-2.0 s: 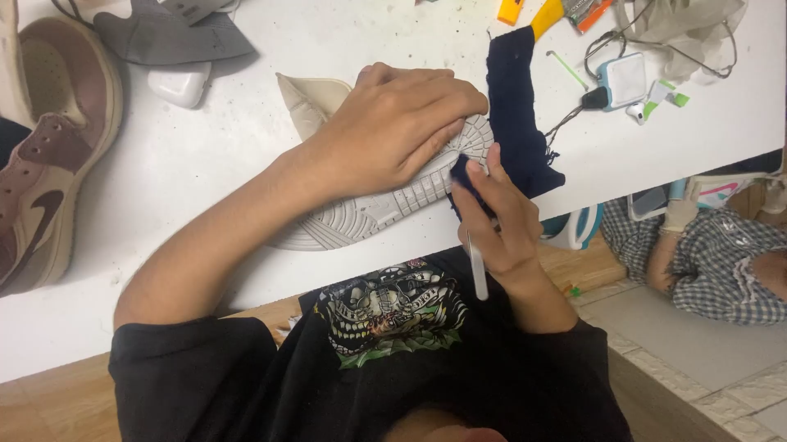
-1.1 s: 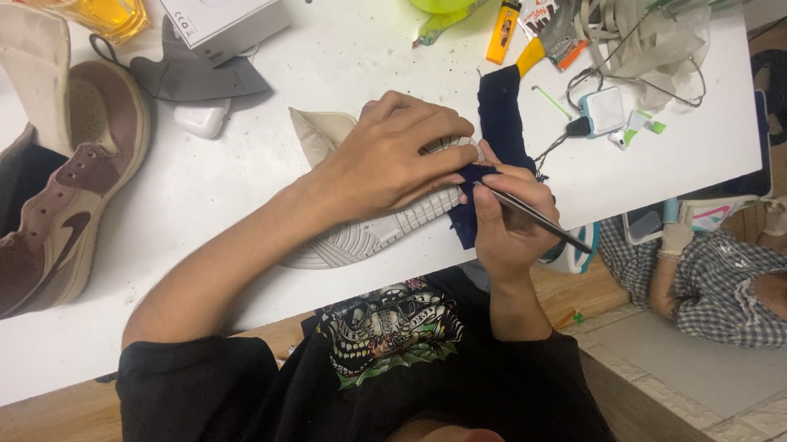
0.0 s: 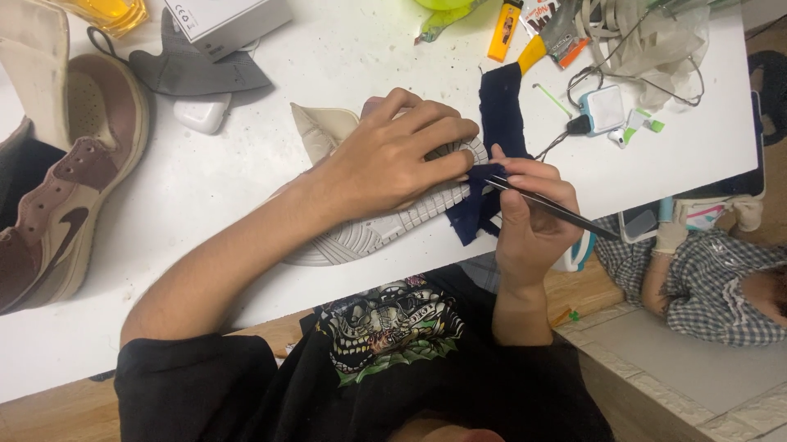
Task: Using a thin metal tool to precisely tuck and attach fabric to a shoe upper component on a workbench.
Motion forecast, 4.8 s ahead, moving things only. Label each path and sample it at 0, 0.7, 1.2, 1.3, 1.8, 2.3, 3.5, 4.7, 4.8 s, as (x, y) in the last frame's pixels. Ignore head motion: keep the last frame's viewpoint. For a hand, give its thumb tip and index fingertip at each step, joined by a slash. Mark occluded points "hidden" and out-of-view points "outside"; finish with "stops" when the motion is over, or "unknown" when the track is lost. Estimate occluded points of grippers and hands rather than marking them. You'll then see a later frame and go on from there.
metal tweezers: (551, 207) (550, 210) (527, 213) (538, 214) (555, 211) (561, 213) (550, 230) (527, 224) (524, 222)
left hand: (466, 161)/(468, 157) (457, 157)/(460, 154) (472, 167)/(472, 162) (473, 173)/(473, 165) (472, 176)/(470, 169) (471, 173)/(484, 172) (463, 191)/(474, 180) (465, 194)/(461, 190) (466, 200)/(457, 196)
right hand: (508, 190)/(513, 180) (525, 202)/(526, 192) (487, 201)/(488, 187) (494, 196)/(497, 185) (513, 196)/(515, 190) (511, 190)/(514, 187) (502, 202)/(502, 197) (488, 221)/(483, 213) (486, 222)/(480, 207)

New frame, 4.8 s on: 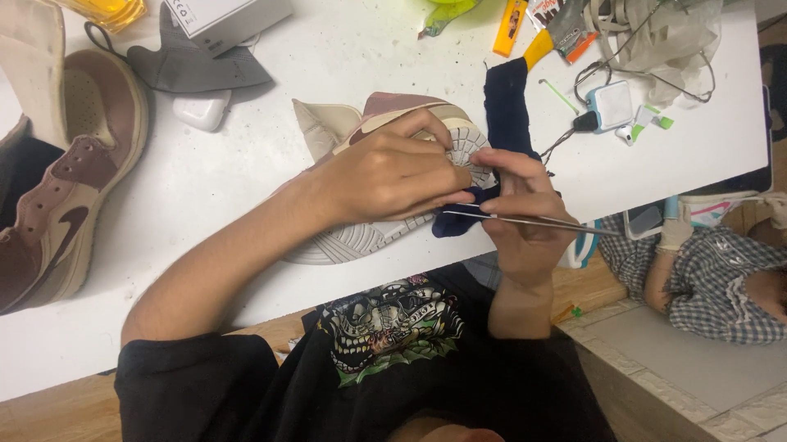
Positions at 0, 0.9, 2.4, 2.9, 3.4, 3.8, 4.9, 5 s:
metal tweezers: (531, 221) (537, 215) (566, 241) (534, 242) (555, 240) (538, 225) (566, 221) (556, 225)
left hand: (473, 198)/(463, 194) (466, 183)/(472, 180) (477, 191)/(473, 180) (469, 172)/(474, 171) (467, 167)/(476, 166) (465, 170)/(480, 169) (468, 192)/(481, 182) (466, 191)/(466, 189)
right hand: (493, 221)/(487, 205) (503, 211)/(497, 199) (534, 213)/(529, 210) (501, 237)/(494, 222) (510, 228)/(510, 217) (497, 213)/(496, 193) (514, 194)/(513, 184) (503, 197)/(504, 185)

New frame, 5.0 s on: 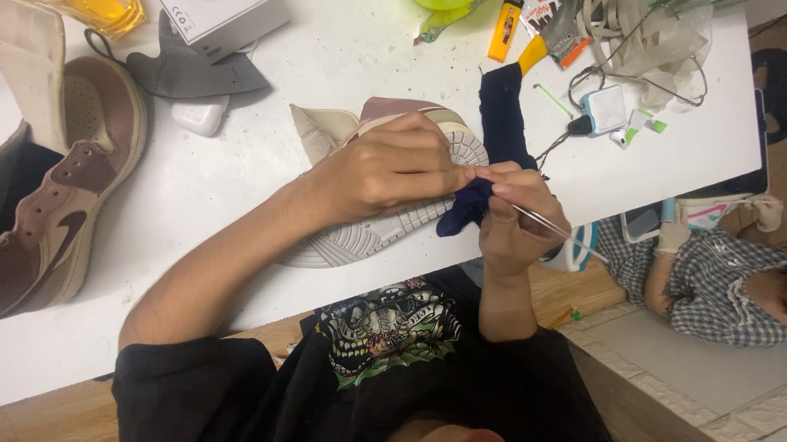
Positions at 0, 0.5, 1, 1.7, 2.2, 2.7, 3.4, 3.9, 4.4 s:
metal tweezers: (551, 227) (544, 203) (561, 186) (559, 215) (565, 199) (541, 212) (538, 221) (534, 230) (534, 238)
left hand: (462, 194)/(462, 192) (467, 183)/(460, 186) (467, 200)/(473, 199) (472, 195)/(469, 176) (447, 148)/(462, 124) (466, 176)/(465, 162) (465, 167)/(470, 163) (465, 185)/(465, 176) (467, 180)/(472, 173)
right hand: (499, 199)/(500, 188) (490, 183)/(498, 177) (497, 182)/(502, 179) (498, 192)/(498, 192) (524, 186)/(528, 183) (502, 197)/(505, 185) (510, 209)/(504, 195) (497, 209)/(498, 197) (505, 231)/(503, 213)

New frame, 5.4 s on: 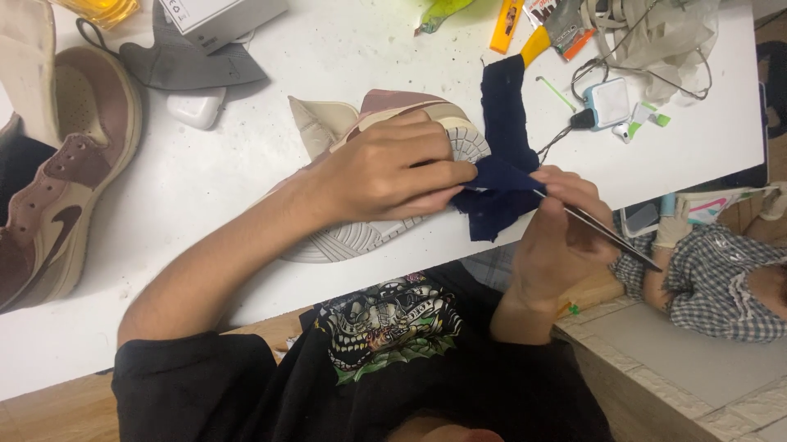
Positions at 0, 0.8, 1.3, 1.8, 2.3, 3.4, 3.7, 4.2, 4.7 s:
metal tweezers: (595, 227) (540, 251) (538, 246) (544, 254) (527, 250) (468, 233) (464, 224) (458, 206) (446, 201)
left hand: (464, 178)/(467, 176) (474, 194)/(449, 198) (471, 193)/(475, 188) (471, 179)/(482, 175) (471, 182)/(462, 185) (457, 185)/(464, 186) (452, 170)/(466, 172) (451, 167)/(473, 162) (450, 167)/(475, 162)
right hand: (550, 196)/(551, 191) (483, 224)/(482, 212) (490, 209)/(486, 205) (505, 216)/(498, 214) (487, 211)/(480, 205) (460, 191)/(466, 180) (459, 179)/(457, 171) (462, 170)/(459, 165) (463, 168)/(455, 164)

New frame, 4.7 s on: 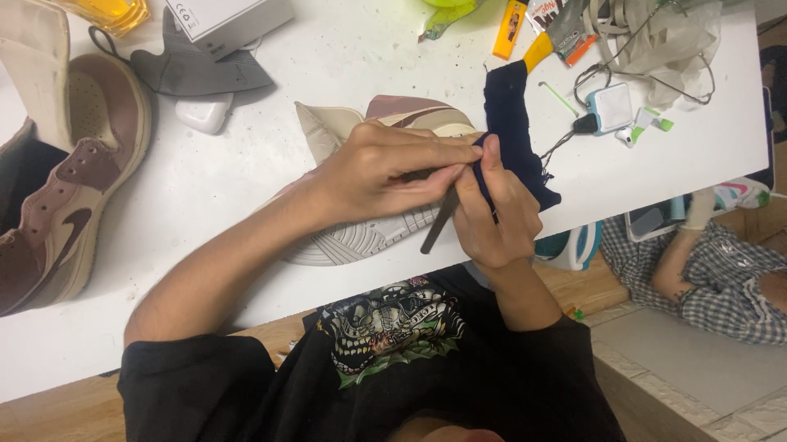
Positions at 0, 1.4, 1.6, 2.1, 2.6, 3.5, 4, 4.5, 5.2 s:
metal tweezers: (449, 203) (498, 250) (502, 248) (495, 249) (493, 249) (494, 252) (494, 251) (500, 249) (506, 250)
left hand: (452, 169)/(477, 164) (463, 152)/(472, 128) (462, 150)/(470, 131) (460, 153)/(470, 131) (462, 154)/(470, 135) (459, 147)/(467, 137) (462, 146)/(464, 138) (462, 148)/(467, 138) (460, 148)/(460, 142)
right hand: (466, 171)/(457, 166) (471, 211)/(477, 209) (473, 213)/(477, 209) (466, 206)/(471, 207) (465, 215)/(472, 209) (470, 216)/(473, 211) (472, 215)/(478, 207) (475, 211)/(479, 206) (481, 214)/(479, 212)

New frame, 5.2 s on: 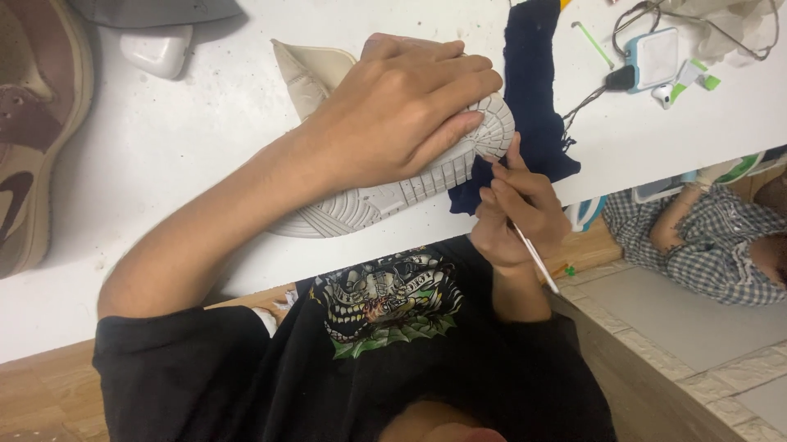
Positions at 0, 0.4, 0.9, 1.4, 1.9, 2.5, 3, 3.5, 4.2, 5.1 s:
metal tweezers: (521, 231) (518, 233) (505, 237) (495, 240) (494, 233) (492, 231) (507, 241) (536, 245) (533, 241) (554, 250)
left hand: (482, 111)/(480, 101) (478, 116)/(481, 102) (475, 109)/(474, 101) (480, 116)/(483, 99) (480, 114)/(478, 102) (478, 116)/(480, 99) (487, 117)/(476, 110) (484, 111)/(478, 111) (490, 107)/(483, 104) (478, 112)/(477, 121)
right hand: (495, 187)/(494, 185) (488, 190)/(491, 187) (475, 185)/(478, 187) (472, 197)/(474, 192) (468, 192)/(476, 192) (470, 190)/(475, 190) (477, 200)/(481, 201) (506, 231)/(491, 204) (493, 186)/(495, 192) (506, 199)/(516, 199)

